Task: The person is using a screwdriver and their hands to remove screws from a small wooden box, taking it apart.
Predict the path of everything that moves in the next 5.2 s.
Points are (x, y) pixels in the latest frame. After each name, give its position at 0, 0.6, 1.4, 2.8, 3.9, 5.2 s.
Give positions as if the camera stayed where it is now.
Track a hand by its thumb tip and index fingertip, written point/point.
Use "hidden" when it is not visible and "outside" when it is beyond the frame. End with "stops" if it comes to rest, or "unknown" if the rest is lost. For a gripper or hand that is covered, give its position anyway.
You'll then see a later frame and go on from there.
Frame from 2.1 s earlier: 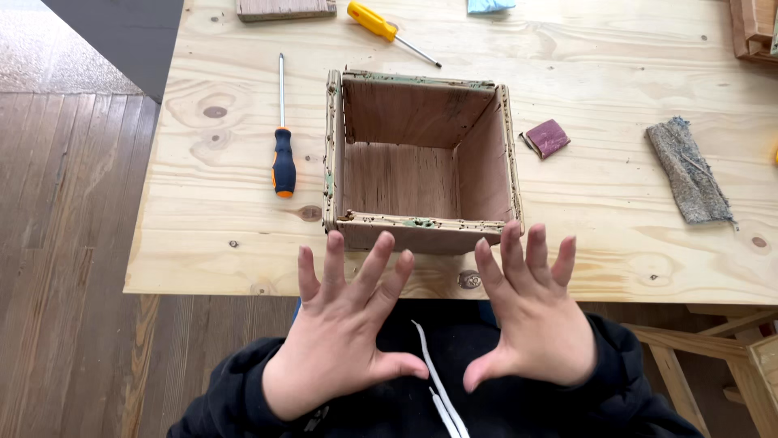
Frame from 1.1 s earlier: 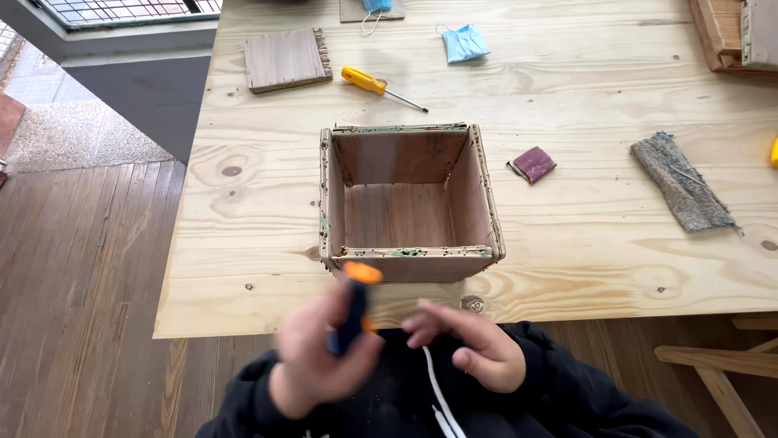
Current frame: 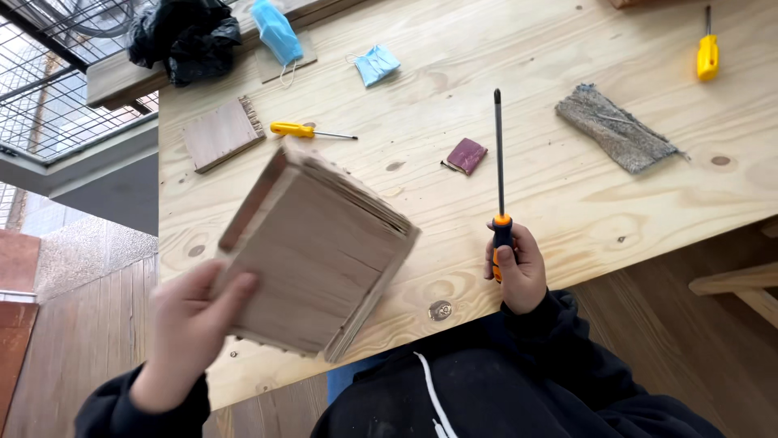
small plywood box: (319, 253) (305, 263) (301, 268) (304, 260) stops
navy and orange screwdriver: (501, 213) (466, 227) (489, 227) (501, 213) (502, 202) (493, 215)
left hand: (249, 278)/(235, 300) (225, 268)/(247, 267) (355, 237)/(333, 144) (373, 239)/(350, 175) (345, 207)/(332, 183) (347, 207)/(330, 177)
right hand: (503, 247)/(493, 226) (519, 257)/(523, 237) (549, 237)/(545, 231) (574, 200)/(556, 207) (568, 206)/(556, 175) (560, 205)/(541, 205)

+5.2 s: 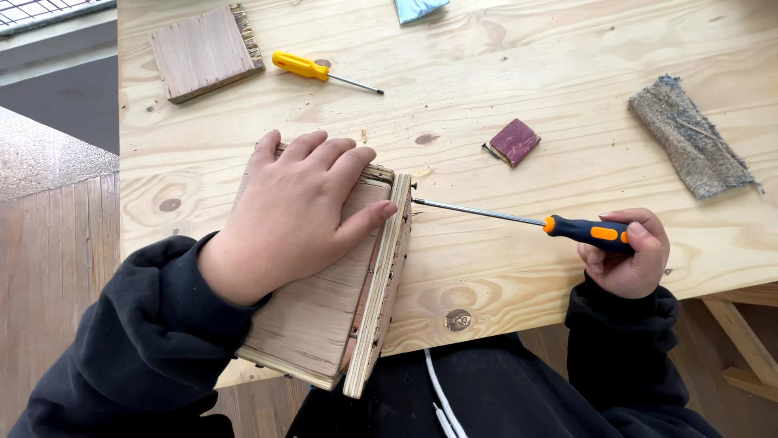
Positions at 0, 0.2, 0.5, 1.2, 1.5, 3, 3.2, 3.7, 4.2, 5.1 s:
right hand: (631, 229)/(605, 223) (630, 228)/(605, 225) (628, 221)/(603, 219) (618, 208)/(585, 208) (589, 243)/(587, 213) (609, 226)/(586, 226) (610, 224)/(584, 224) (607, 229)/(584, 225) (611, 220)/(585, 222) (623, 231)/(613, 207)

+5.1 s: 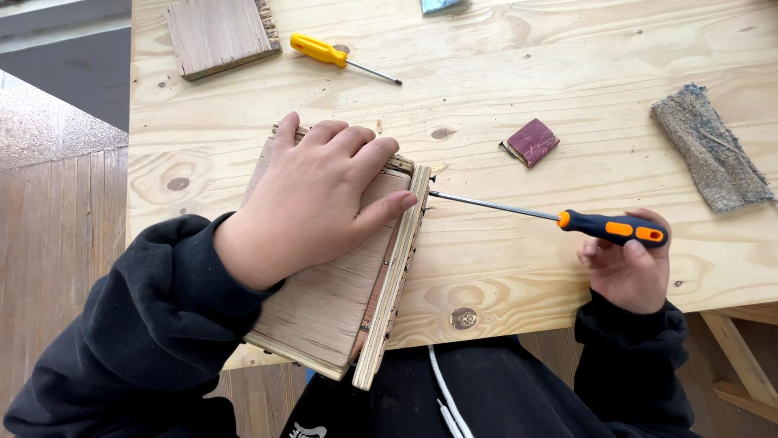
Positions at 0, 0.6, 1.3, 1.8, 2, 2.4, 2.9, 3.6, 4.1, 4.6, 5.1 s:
small plywood box: (337, 258) (319, 253) stops
left hand: (413, 199)/(384, 157) (297, 120)/(316, 86) (310, 133)/(330, 108) stops
right hand: (642, 239)/(632, 214) (685, 226)/(618, 215) (658, 225)/(635, 201) (653, 240)/(643, 201) (656, 241)/(665, 211) (661, 235)/(626, 207) (652, 243)/(648, 213) (665, 231)/(647, 216) (664, 232)/(639, 217) (662, 237)/(649, 209) (660, 232)/(634, 226)

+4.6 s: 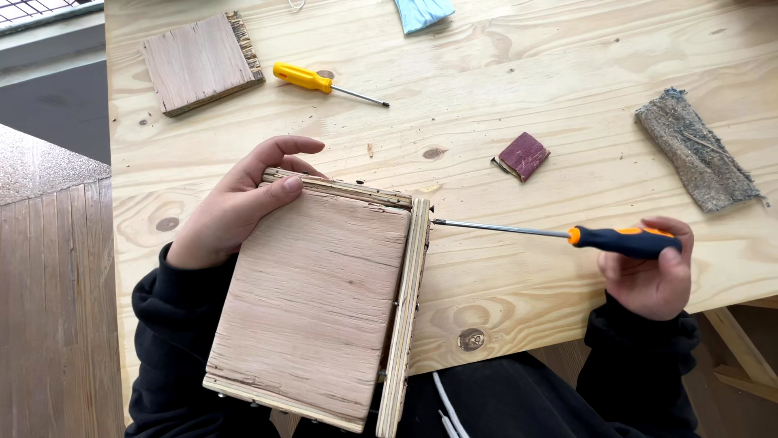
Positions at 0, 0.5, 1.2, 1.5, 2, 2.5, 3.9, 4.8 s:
navy and orange screwdriver: (569, 235) (568, 246) (542, 244) (539, 245) (537, 245) (539, 241) stops
right hand: (664, 252)/(649, 224) (662, 246)/(635, 240) (635, 239)/(611, 236) (647, 239)/(597, 234) (612, 271)/(618, 229) (644, 240)/(602, 231) (626, 253)/(618, 226) (643, 245)/(610, 221)

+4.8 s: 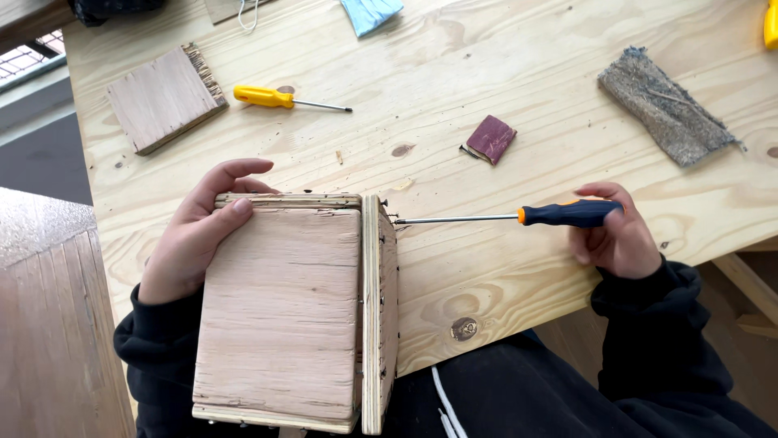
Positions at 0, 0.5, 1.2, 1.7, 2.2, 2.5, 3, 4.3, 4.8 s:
small plywood box: (295, 309) (304, 303) (308, 298) (295, 311) stops
navy and orange screwdriver: (517, 217) (517, 215) (521, 209) (522, 215) (548, 231) (547, 239) (548, 242) (553, 242) (557, 239)
right hand: (614, 211)/(582, 192) (625, 206)/(583, 193) (656, 201)/(584, 183) (604, 209)/(590, 189) (654, 230)/(616, 221) (655, 240)/(621, 229) (643, 273)/(644, 234) (666, 275)/(650, 217) (684, 269)/(636, 216)

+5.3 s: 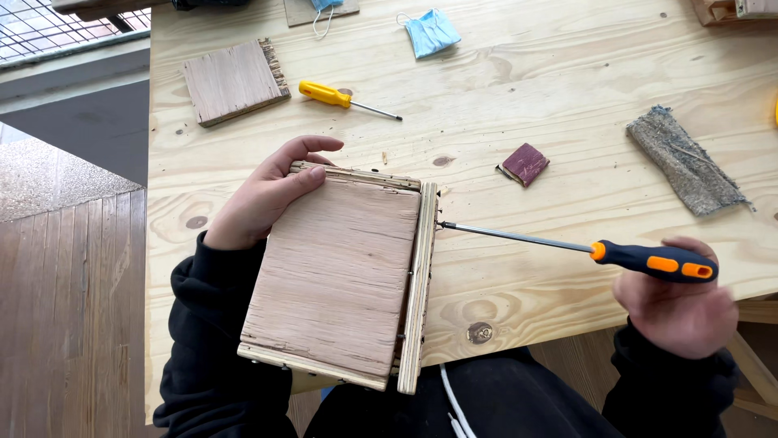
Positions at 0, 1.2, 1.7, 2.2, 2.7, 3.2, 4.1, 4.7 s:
navy and orange screwdriver: (591, 249) (600, 254) (599, 257) (594, 253) (588, 253) (594, 250) (626, 281) (591, 304)
right hand: (723, 289)/(670, 242) (708, 305)/(694, 238) (718, 302)/(681, 234) (723, 289)/(661, 243) (700, 276)/(656, 252) (747, 290)/(670, 241) (756, 306)/(711, 290) (720, 327)/(678, 304)

